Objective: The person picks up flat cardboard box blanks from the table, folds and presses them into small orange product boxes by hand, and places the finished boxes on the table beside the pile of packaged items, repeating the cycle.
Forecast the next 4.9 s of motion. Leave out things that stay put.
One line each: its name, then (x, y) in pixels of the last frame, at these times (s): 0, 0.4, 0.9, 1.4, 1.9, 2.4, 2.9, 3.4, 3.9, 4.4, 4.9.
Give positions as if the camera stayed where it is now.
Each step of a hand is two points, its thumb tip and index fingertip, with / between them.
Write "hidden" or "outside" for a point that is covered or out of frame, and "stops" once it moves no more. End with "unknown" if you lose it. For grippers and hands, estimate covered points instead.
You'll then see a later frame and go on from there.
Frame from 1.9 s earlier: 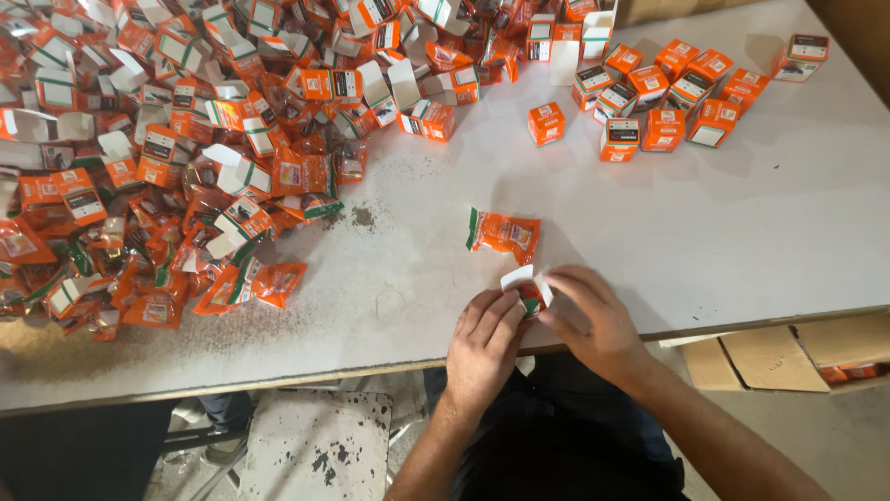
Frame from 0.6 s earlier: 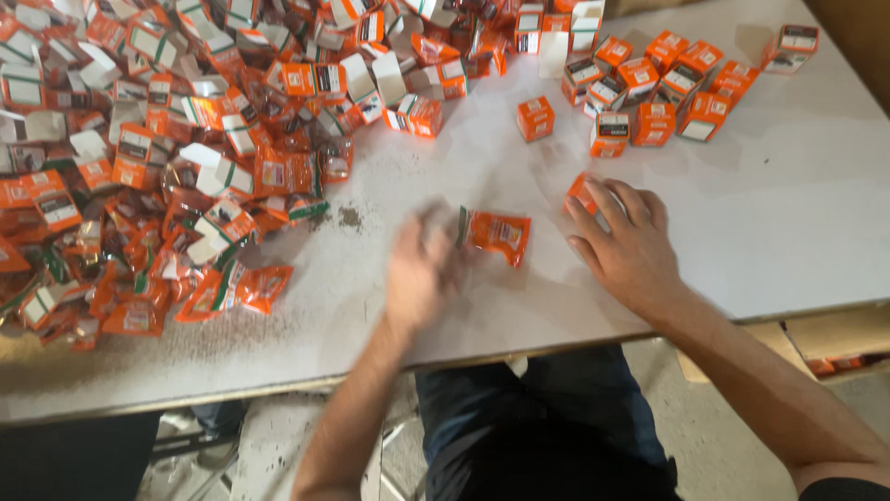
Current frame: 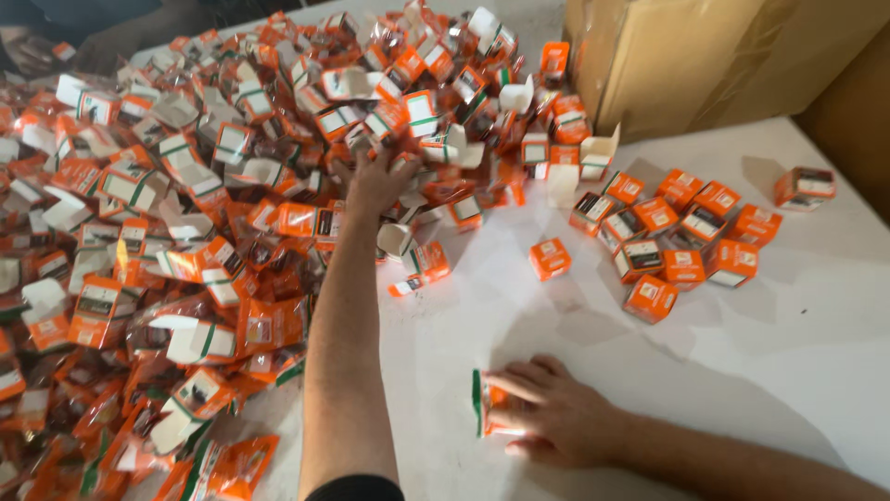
orange plastic packet: (498, 404) (510, 438) (532, 451) (557, 465) (583, 480) (572, 489) (560, 498) outside (538, 468) (552, 481) hidden
small orange product box: hidden (479, 333) (438, 428) (490, 495) (536, 499) outside outside (535, 488) (529, 471) (536, 467) (530, 473)
left hand: (432, 150)/(398, 125) (481, 262)/(460, 236) (355, 459)/(309, 452) (493, 487)/(492, 450) outside outside/(524, 471) outside/(518, 472) outside/(509, 478) outside/(526, 489) outside/(538, 486) outside/(535, 480)
right hand: (513, 453)/(491, 420) (506, 454)/(508, 437) (557, 433)/(526, 415) (514, 496)/(508, 471) (547, 453)/(549, 443) (527, 487)/(531, 476) (521, 470)/(531, 461) outside/(541, 486) (538, 462)/(532, 446) (553, 497)/(548, 470) outside/(557, 467)

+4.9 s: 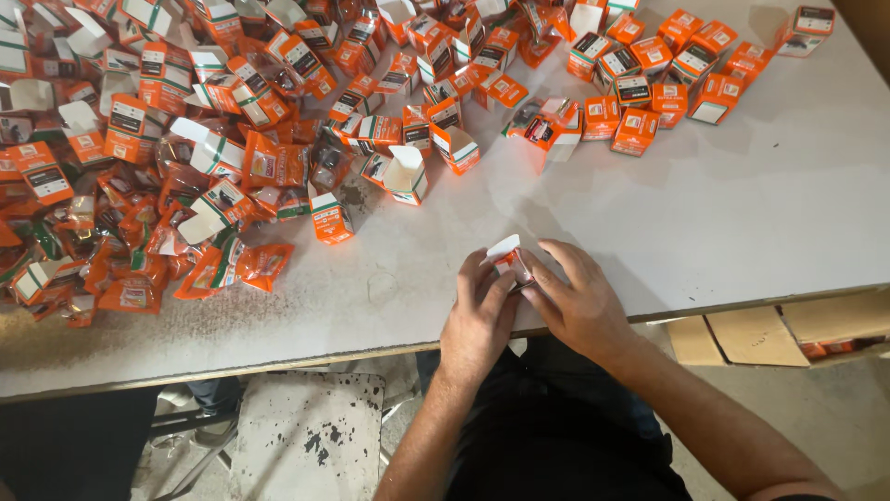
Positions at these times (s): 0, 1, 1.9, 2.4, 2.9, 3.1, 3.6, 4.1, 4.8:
small orange product box: (508, 266) (514, 285) (538, 285) (571, 215) (609, 136) stops
small orange product box: (398, 174) (398, 174) (398, 174) (405, 174) (449, 274) (465, 275) (511, 300) (525, 296) (514, 275)
orange plastic packet: (531, 125) (531, 125) (531, 125) (521, 125) (522, 282) (537, 337) (562, 291) hidden hidden
left hand: (516, 297)/(511, 272) (524, 303)/(500, 278) (531, 320)/(534, 302) (417, 205)/(389, 161) (470, 294)/(441, 274) (483, 296)/(459, 266) (525, 325)/(502, 286) (513, 325)/(506, 304) (524, 316)/(514, 278)
right hand: (529, 293)/(530, 253) (525, 295)/(515, 273) (547, 311)/(537, 293) (503, 131)/(516, 79) (510, 289)/(520, 265) (516, 337)/(494, 303) (537, 296)/(538, 258) (535, 270)/(535, 260) (515, 310)/(515, 265)

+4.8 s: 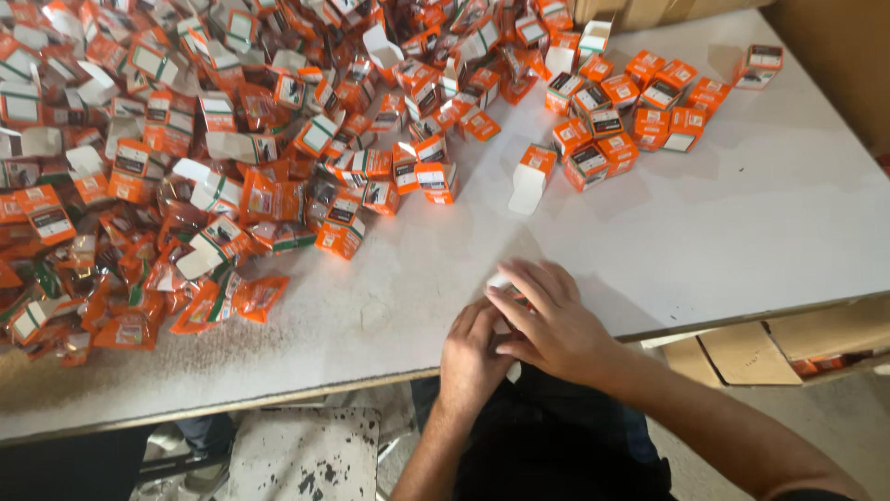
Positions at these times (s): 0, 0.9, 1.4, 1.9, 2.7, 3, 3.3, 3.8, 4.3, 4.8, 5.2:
small orange product box: (502, 299) (511, 305) (513, 302) (514, 319) (512, 316) (513, 317) (588, 191) (632, 182) stops
small orange product box: (533, 174) (533, 174) (533, 174) (533, 174) (533, 174) (533, 174) (533, 174) (533, 174) (538, 173) (512, 311) (500, 311)
orange plastic packet: (273, 198) (273, 198) (273, 198) (273, 198) (273, 198) (273, 198) (265, 186) (532, 257) (569, 290) (536, 324) (522, 312)
left hand: (515, 340)/(503, 302) (515, 333)/(511, 312) (518, 335)/(512, 311) (512, 337)/(487, 318) (512, 335)/(508, 319) (515, 358)/(514, 336) (297, 208)/(282, 171) (523, 300)/(523, 273) (533, 200)/(551, 187) (487, 308)/(485, 303) (477, 316)/(472, 318)
right hand: (504, 334)/(502, 290) (529, 305)/(525, 293) (527, 323)/(518, 309) (525, 337)/(507, 313) (525, 333)/(517, 318) (533, 348)/(522, 325) (582, 245)/(577, 221) (522, 272)/(524, 225) (569, 272)/(566, 297) (511, 315)/(513, 303) (522, 307)/(525, 298)

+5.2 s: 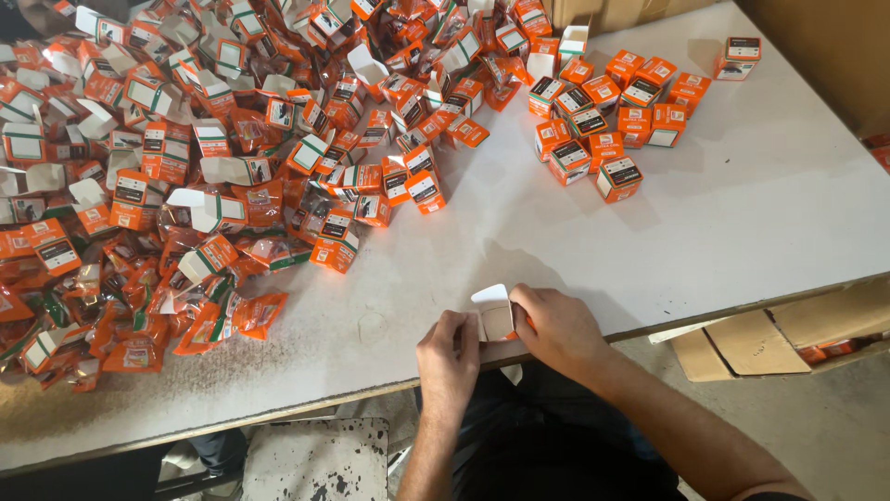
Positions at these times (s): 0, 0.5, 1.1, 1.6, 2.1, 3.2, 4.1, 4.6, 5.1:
small orange product box: (494, 315) (502, 312) (500, 312) (493, 306) (510, 300) (506, 313) (583, 187) stops
orange plastic packet: (519, 315) (544, 311) (505, 324) (492, 310) (514, 305) hidden hidden hidden hidden
left hand: (474, 321)/(469, 323) (510, 338)/(486, 302) (515, 338)/(491, 303) (503, 336)/(480, 302) (498, 332)/(502, 301) (509, 338)/(502, 321) (432, 40)/(418, 23) (451, 103)/(438, 91) (411, 120)/(413, 95)
right hand: (518, 309)/(520, 300) (558, 328)/(547, 283) (501, 327)/(501, 313) (503, 336)/(495, 308) (533, 315)/(538, 279) (518, 338)/(507, 321) (529, 328)/(526, 314) (492, 91)/(481, 38) (448, 88)/(443, 35)

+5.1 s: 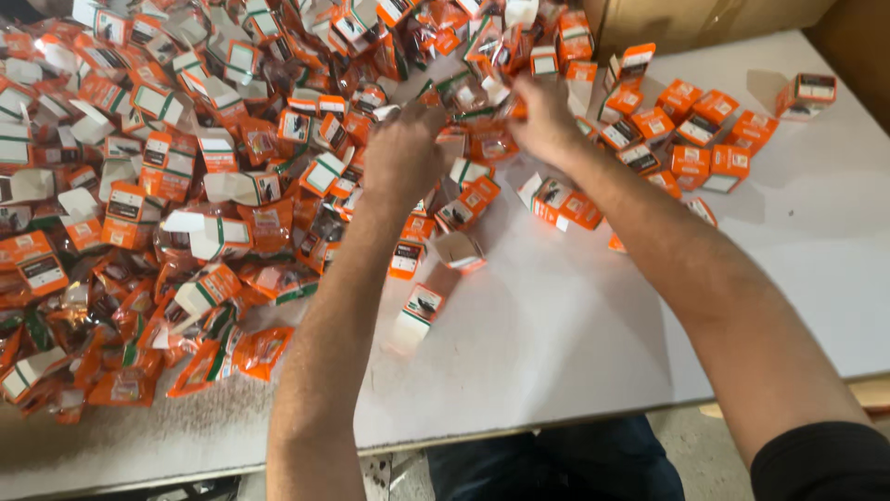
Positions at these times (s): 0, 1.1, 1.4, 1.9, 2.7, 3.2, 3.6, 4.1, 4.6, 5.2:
orange plastic packet: (515, 107) (560, 365) (559, 358) (567, 357) (525, 357) (517, 351) (520, 338) (523, 342) (520, 351) hidden
left hand: (441, 145)/(444, 118) (498, 391)/(526, 372) (508, 391)/(502, 360) (534, 372)/(504, 327) (530, 375)/(513, 338) (525, 378)/(507, 354) (537, 383)/(518, 348) (526, 349)/(513, 350) (519, 386)/(517, 358) (522, 386)/(503, 369)
right hand: (484, 111)/(484, 53) (547, 361)/(540, 336) (549, 363)/(540, 333) (580, 382)/(582, 336) (527, 353)/(519, 327) (541, 361)/(531, 353) (537, 336)/(534, 314) (549, 356)/(529, 334) (536, 356)/(528, 325) (534, 360)/(525, 331)

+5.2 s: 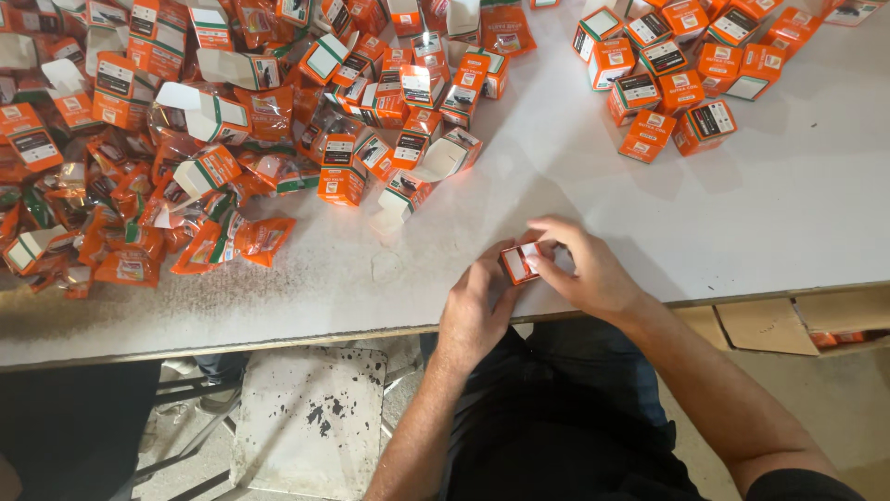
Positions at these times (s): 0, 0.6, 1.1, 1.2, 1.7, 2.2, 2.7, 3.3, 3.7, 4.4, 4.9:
small orange product box: (521, 262) (522, 261) (528, 266) (547, 250) hidden hidden hidden hidden hidden hidden hidden
small orange product box: hidden hidden hidden hidden hidden (463, 168) (428, 172) (542, 280) (522, 263) (536, 267) (530, 248)
orange plastic packet: (506, 32) (506, 32) (506, 32) (506, 32) (506, 32) (500, 79) (533, 56) (595, 320) (600, 250) (581, 268) (541, 259)
open orange box with white flap: (449, 154) (449, 154) (449, 154) (449, 154) (449, 154) (521, 138) (540, 161) stops
left hand: (517, 285)/(500, 265) (514, 292)/(515, 272) (513, 306)/(519, 289) (486, 297)/(502, 265) (341, 97)/(325, 72) (462, 179)/(464, 161) (441, 196)/(413, 177) (542, 322)/(525, 265) (525, 300)/(506, 261) (547, 295)/(532, 254) (542, 292)/(529, 240)
right hand: (531, 261)/(525, 233) (532, 287)/(522, 267) (554, 294)/(535, 270) (567, 274)/(555, 249) (540, 52)/(510, 21) (492, 93)/(490, 52) (523, 10)/outside (551, 293)/(539, 287) (565, 255)/(577, 213) (586, 235)/(593, 221) (557, 285)/(548, 268)

